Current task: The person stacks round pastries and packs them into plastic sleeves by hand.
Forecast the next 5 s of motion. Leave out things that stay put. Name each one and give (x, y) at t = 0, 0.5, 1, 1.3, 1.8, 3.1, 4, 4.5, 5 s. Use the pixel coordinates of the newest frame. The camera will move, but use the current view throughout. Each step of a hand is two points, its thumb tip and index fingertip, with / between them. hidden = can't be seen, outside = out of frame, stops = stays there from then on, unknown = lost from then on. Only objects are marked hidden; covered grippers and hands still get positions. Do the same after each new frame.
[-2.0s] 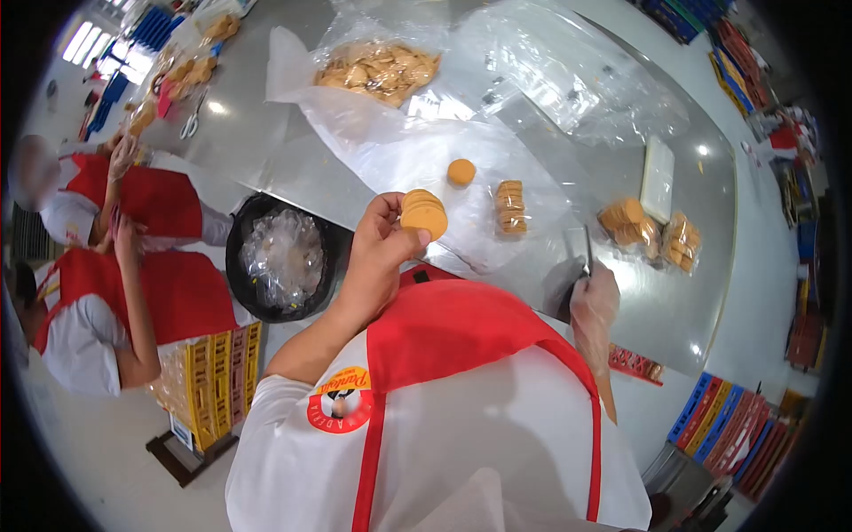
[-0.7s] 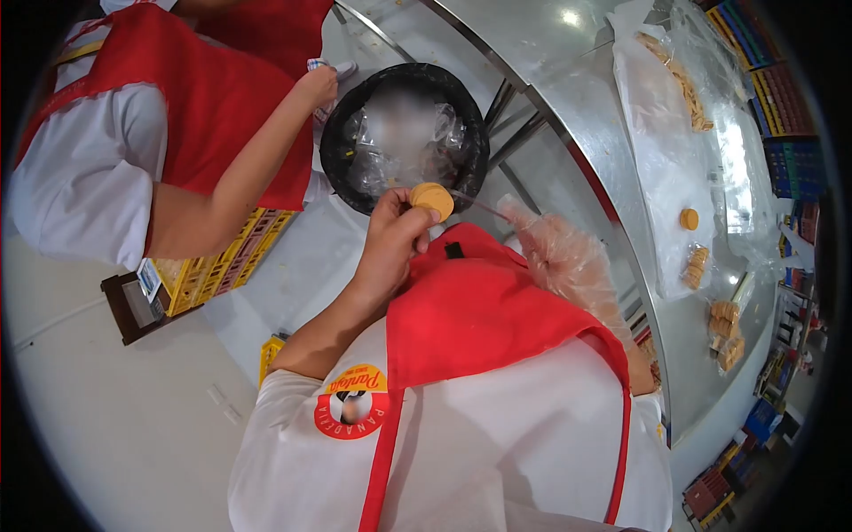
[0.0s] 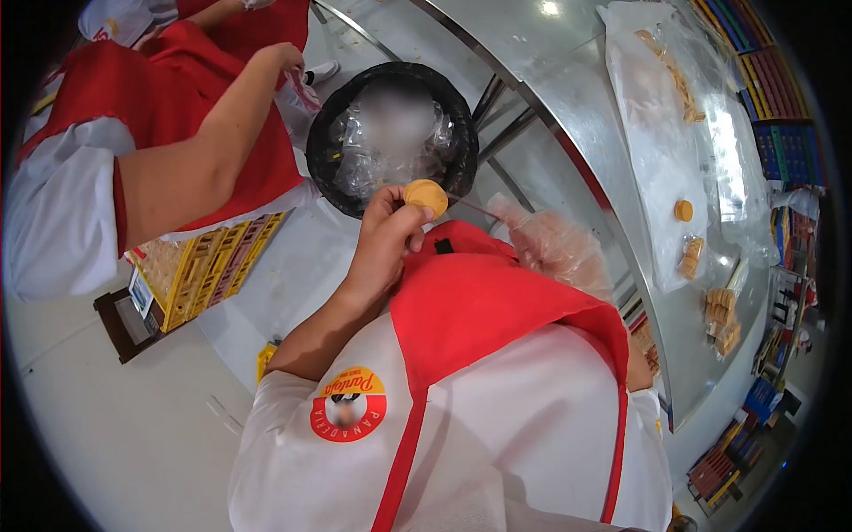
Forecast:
black-handled knife: (490, 213) (484, 215) (484, 200) (529, 174) (537, 195) hidden (714, 312) stops
tall stack of round pastries: (425, 199) (430, 198) (432, 200) (437, 203) (489, 191) (745, 277) (728, 244) (719, 239) (698, 221)
left hand: (424, 207)/(417, 196) (429, 204)/(424, 193) (432, 208)/(426, 196) (434, 212)/(433, 196) (485, 203)/(480, 178) (748, 270)/(746, 263) (725, 248)/(719, 229) (712, 249)/(712, 221) (689, 233)/(694, 206)
right hand: (521, 240)/(503, 204) (515, 242)/(496, 207) (509, 247)/(488, 214) (550, 212)/(537, 176) (553, 248)/(554, 201) (738, 304)/(748, 287) (723, 258)/(745, 244) (717, 252)/(732, 239) (702, 238)/(709, 220)

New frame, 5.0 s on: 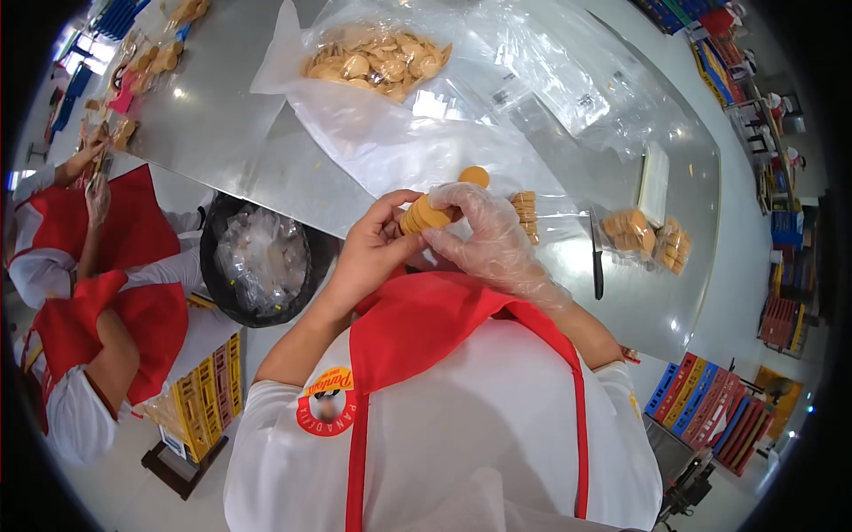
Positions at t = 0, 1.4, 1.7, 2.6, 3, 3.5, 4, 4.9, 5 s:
black-handled knife: (596, 257) (606, 258) (600, 263) (377, 337) (293, 361) (257, 345) (242, 337) (249, 349) (247, 337)
tall stack of round pastries: (423, 215) (380, 223) (408, 232) (319, 336) (254, 361) (225, 354) (213, 350) stops
left hand: (423, 236)/(422, 195) (380, 241)/(370, 197) (407, 251)/(401, 205) (330, 353)/(302, 321) (261, 371)/(243, 347) (228, 362)/(218, 343) (217, 356)/(206, 337) stops
right hand: (432, 236)/(437, 203) (604, 274)/(613, 265) (598, 292)/(605, 282) (427, 337)/(392, 330) (332, 364)/(298, 354) (285, 353)/(263, 346) (269, 354)/(250, 341) (273, 358)/(256, 345) (275, 356)/(258, 342)

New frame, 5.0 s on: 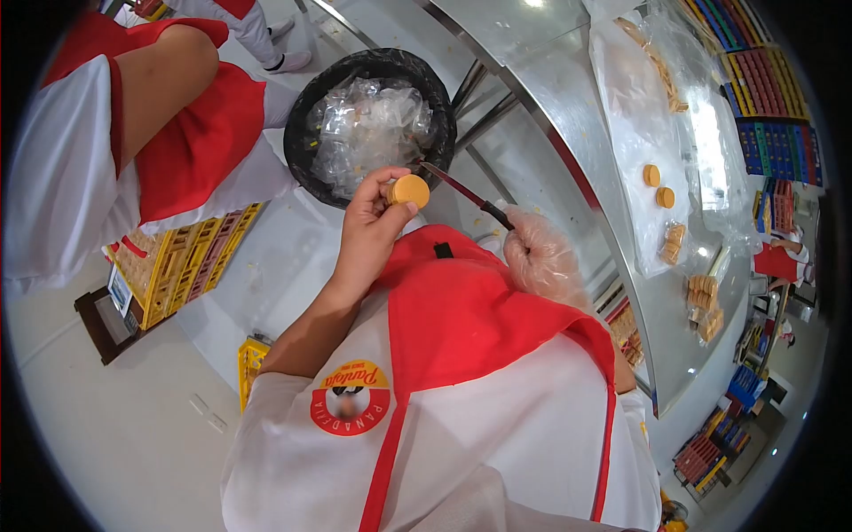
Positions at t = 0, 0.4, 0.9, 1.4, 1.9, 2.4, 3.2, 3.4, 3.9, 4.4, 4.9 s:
black-handled knife: (478, 201) (482, 190) (493, 198) (478, 194) (517, 213) (515, 229) (672, 257) (679, 299) (696, 314) (722, 220) (682, 206)
tall stack of round pastries: (407, 193) (412, 185) (426, 173) (446, 180) (439, 186) (443, 196) (528, 188) (562, 177) (680, 233) (693, 233) (638, 215)
left hand: (413, 204)/(409, 170) (414, 196)/(412, 162) (426, 182)/(419, 154) (441, 189)/(439, 162) (435, 198)/(435, 164) (439, 207)/(438, 171) (520, 203)/(524, 162) (557, 189)/(556, 152) (677, 242)/(686, 213) (692, 245)/(695, 203) (638, 234)/(637, 184)
right hand: (513, 241)/(499, 213) (516, 235)/(502, 205) (524, 230)/(514, 195) (518, 224)/(510, 190) (553, 245)/(536, 213) (553, 263)/(544, 226) (657, 281)/(669, 261) (666, 317)/(679, 310) (685, 312)/(691, 304) (702, 241)/(684, 222) (659, 225)/(629, 211)

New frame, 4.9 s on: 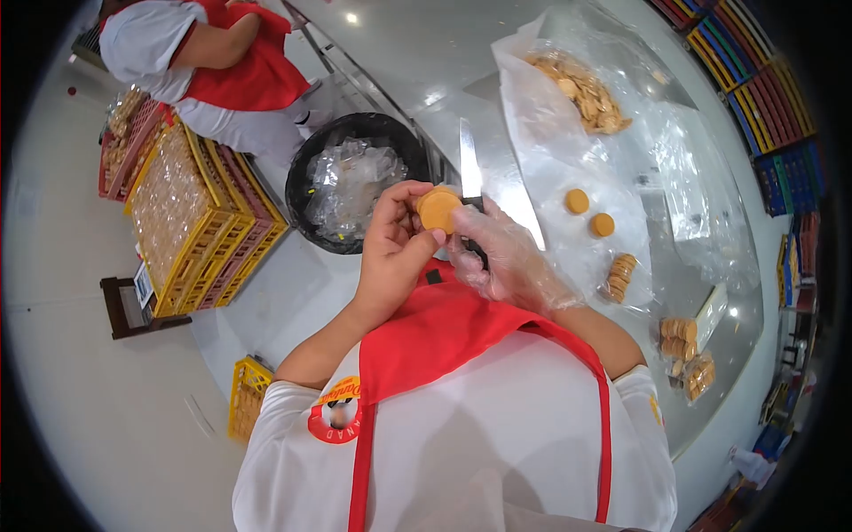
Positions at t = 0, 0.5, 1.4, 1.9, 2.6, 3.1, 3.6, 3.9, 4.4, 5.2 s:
black-handled knife: (471, 189) (377, 202) (344, 187) (377, 215) (579, 311) (649, 346) (662, 360) stops
tall stack of round pastries: (439, 211) (343, 203) (313, 196) (343, 192) (439, 218) (551, 237) (655, 300) (681, 313) (656, 286) (644, 270)
left hand: (441, 231)/(429, 181) (340, 216)/(337, 183) (309, 208)/(309, 177) (338, 211)/(339, 167) (425, 240)/(436, 186) (529, 263)/(550, 211) (635, 316)/(667, 277) (652, 323)/(688, 296) (637, 299)/(658, 265) (631, 288)/(650, 248)
right hand: (457, 217)/(449, 214) (417, 217)/(381, 188) (377, 211)/(344, 175) (426, 236)/(386, 193) (551, 239)/(538, 197) (638, 361)/(648, 354) (656, 377)/(670, 372) (679, 342)/(701, 315) (661, 302)/(681, 286) (664, 308)/(678, 300)

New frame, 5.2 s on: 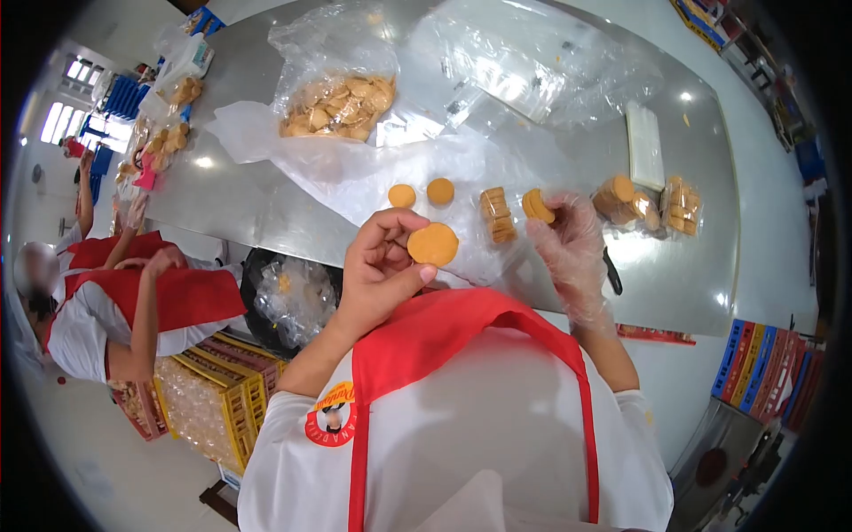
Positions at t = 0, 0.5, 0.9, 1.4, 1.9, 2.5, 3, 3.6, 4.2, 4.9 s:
tall stack of round pastries: (433, 245) (411, 249) (394, 252) (373, 255) (446, 266) (564, 253) (608, 267) (586, 272) (393, 205) (384, 219)
short stack of round pastries: (402, 196) (402, 196) (402, 196) (402, 196) (402, 196) (402, 196) (402, 196) hidden hidden (401, 223)
clear plastic sleeve with pastries: (498, 215) (498, 215) (498, 215) (498, 215) (498, 215) (498, 215) (498, 215) (390, 221) (282, 310) (291, 327)
left hand: (431, 274)/(419, 221) (379, 354)/(377, 339) (365, 361)/(369, 345) (377, 283)/(361, 235) (442, 282)/(444, 244) (397, 329)/(404, 306) (505, 252)/(515, 191) (406, 247)/(376, 172) (260, 333)/(262, 285) (252, 367)/(266, 288)
right hand: (529, 228)/(543, 204) (491, 229)/(502, 196) (477, 232)/(482, 203) (450, 249)/(453, 212) (465, 276)/(460, 249) (561, 262)/(569, 228) (601, 278)/(626, 251) (584, 284)/(598, 252) (403, 208)/(394, 197) (390, 222)/(390, 215)

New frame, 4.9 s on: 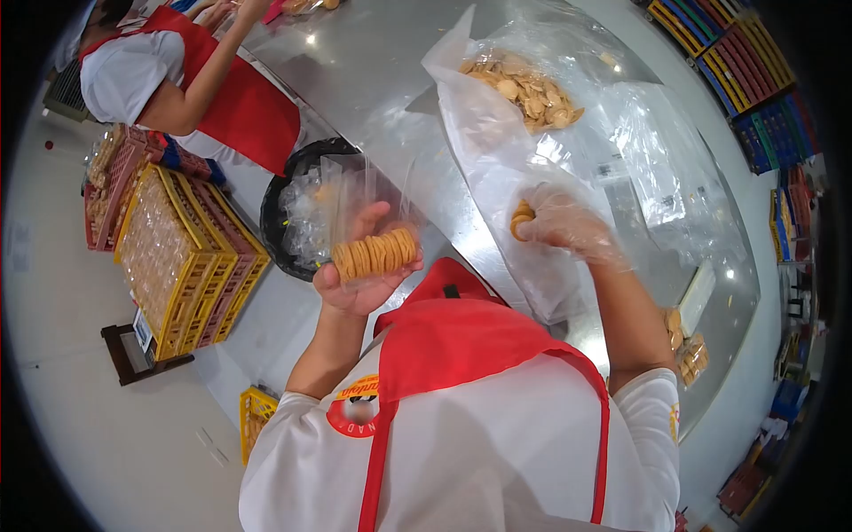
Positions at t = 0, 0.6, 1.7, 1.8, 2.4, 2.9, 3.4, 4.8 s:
tall stack of round pastries: (524, 219) (520, 190) (540, 283) (539, 280) (527, 296) (469, 307) (417, 270) (519, 309)
short stack of round pastries: (563, 226) (563, 226) (563, 226) (563, 226) (563, 226) (563, 226) (559, 229) (528, 277)
short stack of round pastries: (519, 229) (511, 198) (533, 255) (531, 253) (522, 266) hidden hidden hidden
clear plastic sleeve with pastries: (375, 254) (400, 258) (443, 250) (443, 249) (469, 261) (430, 259) (387, 252) (474, 279)
left hand: (321, 273)/(387, 201) (419, 304)/(395, 204) (454, 314)/(458, 198) (455, 312)/(470, 199) (473, 329)/(492, 201) (437, 280)/(467, 163) (384, 226)/(410, 143) (497, 297)/(488, 184)
right hand: (531, 227)/(529, 220) (516, 205)/(527, 165) (542, 318)/(550, 246) (536, 319)/(547, 240) (546, 336)/(556, 253) (623, 351)/(633, 331) (561, 234)/(570, 225) (556, 305)/(569, 278)

